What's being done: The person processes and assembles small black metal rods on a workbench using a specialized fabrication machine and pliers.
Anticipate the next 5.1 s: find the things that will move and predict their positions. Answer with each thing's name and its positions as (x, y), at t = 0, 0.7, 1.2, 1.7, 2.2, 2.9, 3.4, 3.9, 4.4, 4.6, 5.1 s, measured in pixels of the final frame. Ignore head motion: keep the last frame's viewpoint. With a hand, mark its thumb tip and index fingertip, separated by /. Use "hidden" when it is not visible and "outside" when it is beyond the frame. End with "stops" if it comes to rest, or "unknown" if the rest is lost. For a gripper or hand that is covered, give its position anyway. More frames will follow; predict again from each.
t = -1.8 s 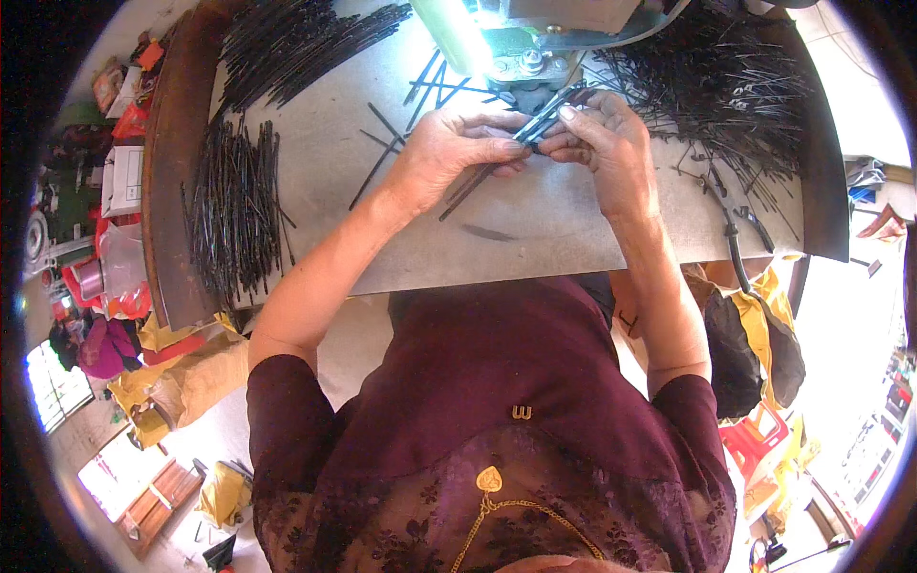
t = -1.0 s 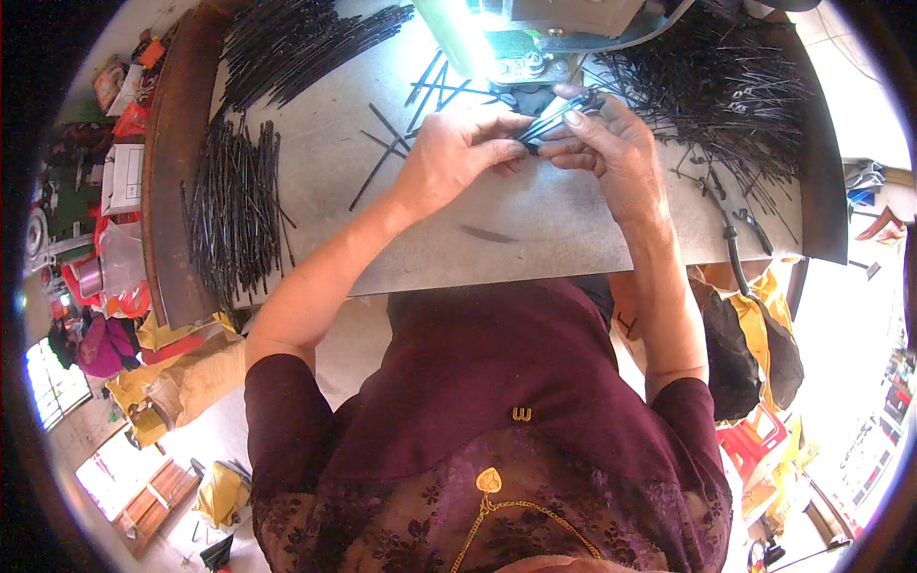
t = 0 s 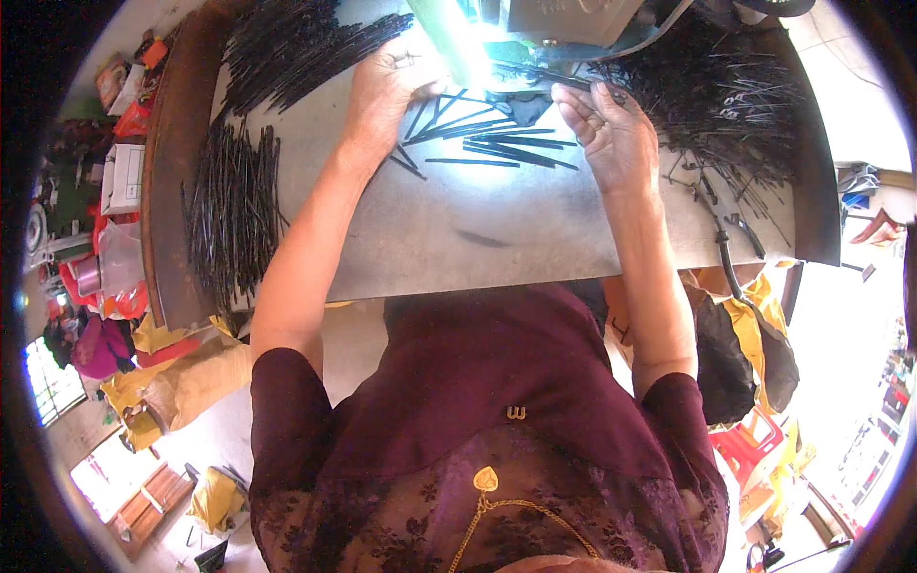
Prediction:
jointed black metal rib assembly: (509, 69) (520, 65) (514, 65) (519, 65) (516, 63) (509, 62) (438, 70) (469, 160) (477, 150) stops
left hand: (448, 74)/(447, 65) (469, 63)/(459, 51) (464, 64)/(463, 54) (474, 62)/(473, 51) (478, 64)/(475, 51) (464, 66)/(446, 45) (406, 45)/(416, 39) (496, 79)/(492, 69) (514, 74)/(517, 63) (513, 75)/(518, 68) (515, 73)/(521, 70)
right hand: (601, 84)/(583, 79) (599, 90)/(585, 83) (598, 90)/(585, 85) (601, 94)/(586, 88) (603, 88)/(587, 82) (606, 70)/(589, 65) (667, 136)/(671, 122) (662, 119)/(668, 99) (542, 82)/(533, 85) stops

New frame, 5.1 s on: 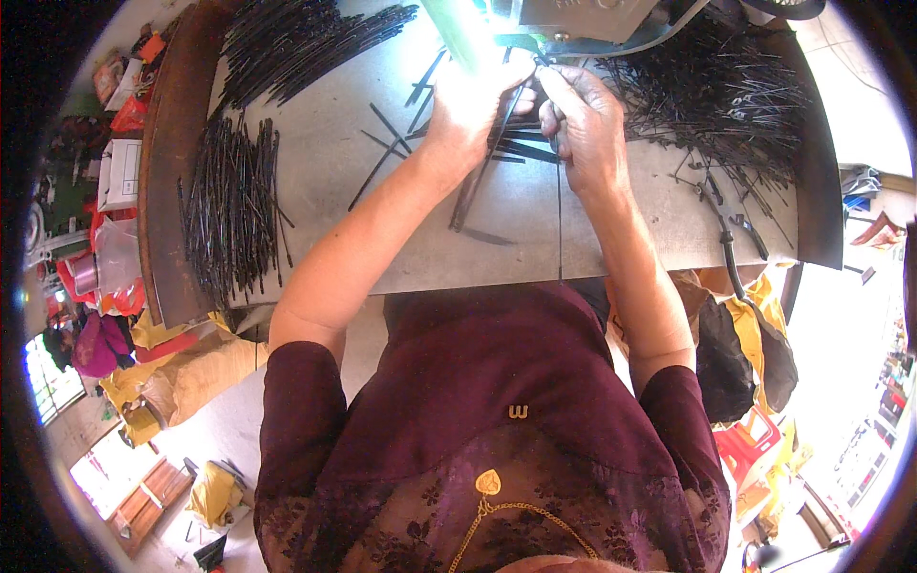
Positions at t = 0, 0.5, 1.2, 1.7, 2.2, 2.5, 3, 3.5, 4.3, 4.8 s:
jointed black metal rib assembly: (490, 148) (487, 153) (525, 171) (534, 156) (540, 155) (528, 155) (527, 152) (534, 156) (533, 158) (510, 164)
thin black wire rod: (559, 179) (570, 181) (573, 186) (580, 168) (574, 167) (570, 168) (578, 163) (573, 165) (571, 169) (584, 172)
left hand: (523, 67)/(529, 65) (529, 63)/(528, 55) (543, 88)/(536, 86) (540, 74)/(531, 71) (539, 78)/(530, 71) (533, 78)/(526, 74) (535, 78)/(528, 73) (538, 79)/(521, 69) (534, 84)/(512, 73) (526, 81)/(523, 79)
right hand: (550, 74)/(539, 77) (550, 72)/(540, 83) (559, 99)/(548, 99) (559, 84)/(544, 88) stops

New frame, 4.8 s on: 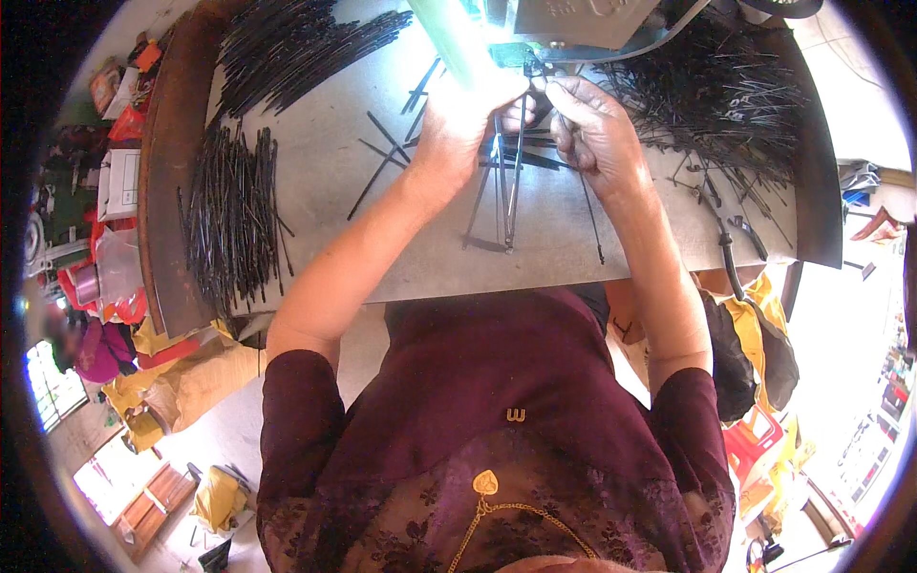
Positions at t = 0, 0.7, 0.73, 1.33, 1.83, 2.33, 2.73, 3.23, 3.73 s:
jointed black metal rib assembly: (507, 172) (535, 171) (535, 170) (534, 167) (526, 167) (287, 231) hidden hidden hidden
thin black wire rod: (582, 178) (568, 179) (567, 178) (571, 175) (557, 180) hidden hidden hidden hidden
short black metal strut: hidden hidden hidden hidden hidden (477, 164) (478, 164) (491, 150) (504, 176)
small black wire hook: hidden hidden hidden hidden hidden hidden hidden (618, 120) (597, 105)
left hand: (522, 87)/(519, 85) (540, 93)/(532, 85) (540, 94)/(530, 85) (534, 87)/(524, 83) (531, 85)/(527, 84) (335, 146)/(329, 121) (473, 170)/(471, 158) (470, 156)/(478, 136) (480, 168)/(486, 141)
right hand: (554, 89)/(541, 93) (552, 94)/(538, 100) (554, 97)/(539, 103) (553, 89)/(540, 96) (545, 85)/(531, 96) (607, 129)/(614, 117) (615, 135)/(622, 128) (624, 124)/(624, 111) (595, 114)/(611, 108)

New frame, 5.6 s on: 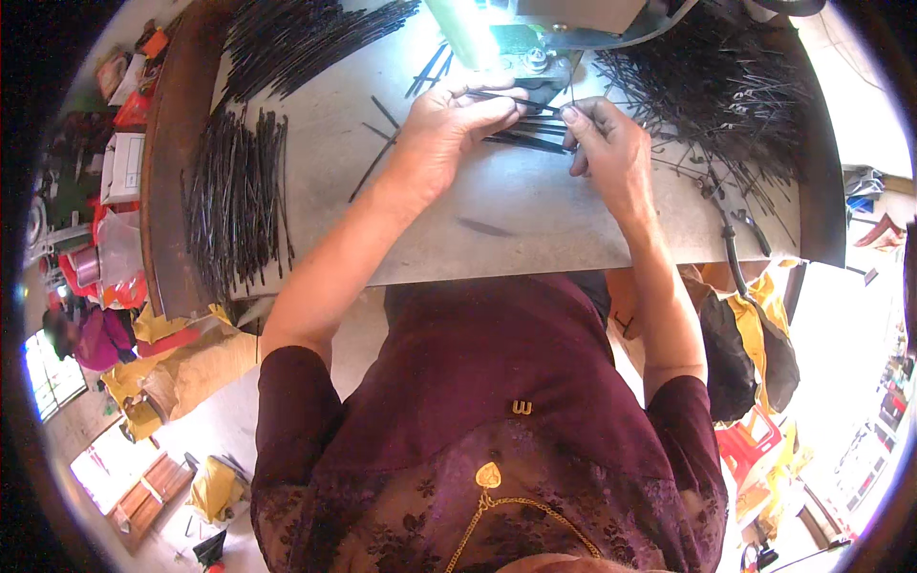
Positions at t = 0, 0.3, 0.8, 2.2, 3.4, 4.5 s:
short black metal strut: (516, 100) (512, 93) (511, 66) (524, 62) (517, 64) (524, 122)
small black wire hook: (562, 109) (546, 100) (539, 79) (544, 67) (544, 70) (536, 95)
left hand: (505, 103)/(511, 84) (513, 116)/(525, 97) (508, 63)/(514, 52) (516, 73)/(522, 58) (511, 69)/(521, 54) (524, 80)/(527, 81)
right hand: (564, 113)/(564, 118) (553, 108)/(556, 107) (548, 97)/(549, 76) (553, 89)/(552, 69) (550, 94)/(550, 74) (551, 98)/(550, 84)

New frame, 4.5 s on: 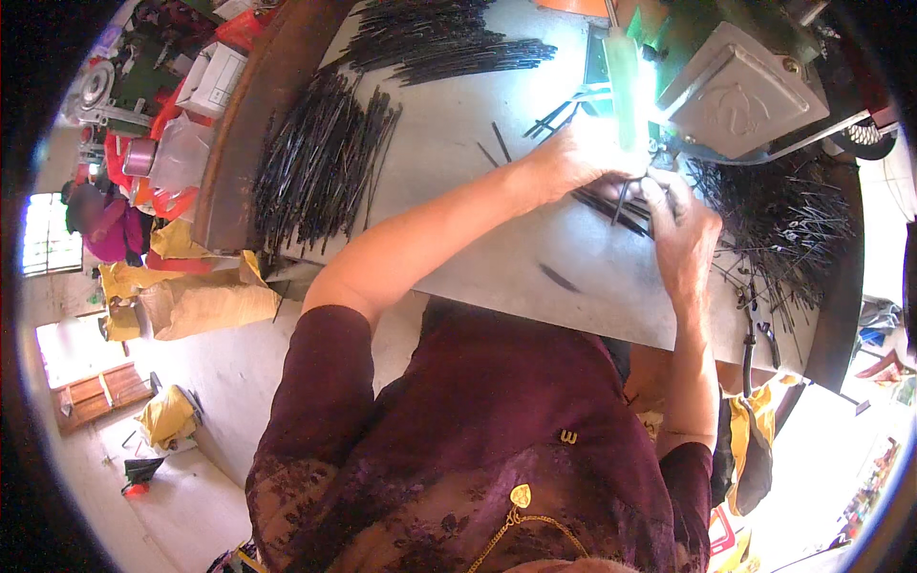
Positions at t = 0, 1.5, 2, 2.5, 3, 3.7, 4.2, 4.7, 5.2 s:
short black metal strut: (622, 198) (615, 274) (626, 261) (646, 260) (642, 261) (643, 262) (646, 260) (652, 227) (659, 184)
small black wire hook: (639, 178) (583, 250) hidden hidden hidden hidden hidden hidden hidden
long black metal rod: hidden (461, 87) (458, 92) (500, 235) (503, 231) (502, 232) (505, 232) (532, 197) (582, 189)
left hand: (639, 164)/(640, 165) (579, 58)/(581, 42) (585, 76)/(585, 66) (586, 235)/(583, 218) (587, 237)/(585, 224) (589, 238)/(586, 224) (589, 241)/(587, 228) (607, 160)/(609, 154) (633, 145)/(631, 135)
right hand: (652, 185)/(652, 172) (595, 267)/(598, 254) (612, 249)/(613, 238) (630, 247)/(634, 236) (626, 247)/(630, 235) (628, 246)/(631, 234) (631, 247)/(634, 233) (660, 211)/(646, 206) (655, 165)/(644, 166)

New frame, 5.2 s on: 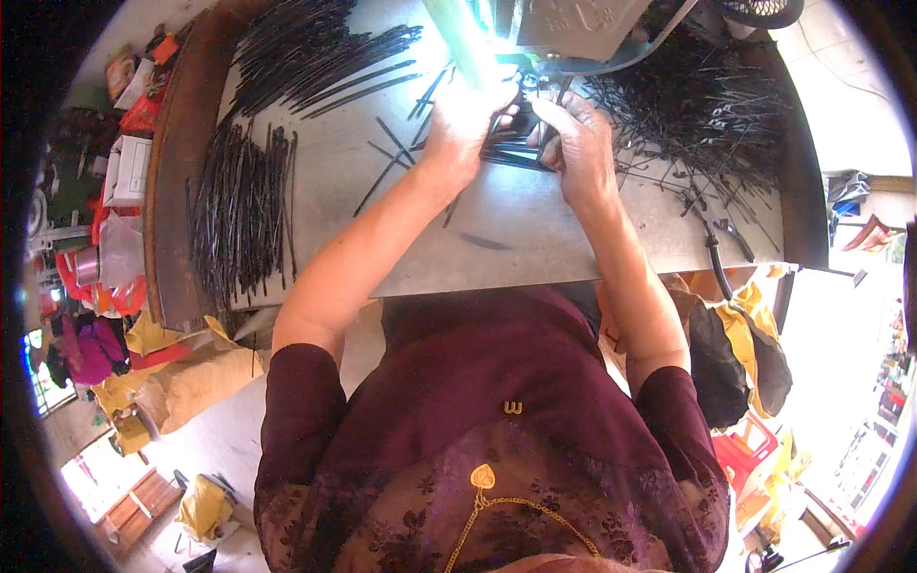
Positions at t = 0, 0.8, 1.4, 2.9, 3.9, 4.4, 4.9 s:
long black metal rod: (483, 150) (482, 151) (497, 160) (497, 164) (500, 164) (489, 163) (483, 163)
left hand: (514, 90)/(511, 82) (516, 94)/(520, 82) (521, 98)/(528, 88) (524, 99)/(531, 92) (521, 98)/(530, 85) (519, 98)/(526, 88) (517, 96)/(523, 85)

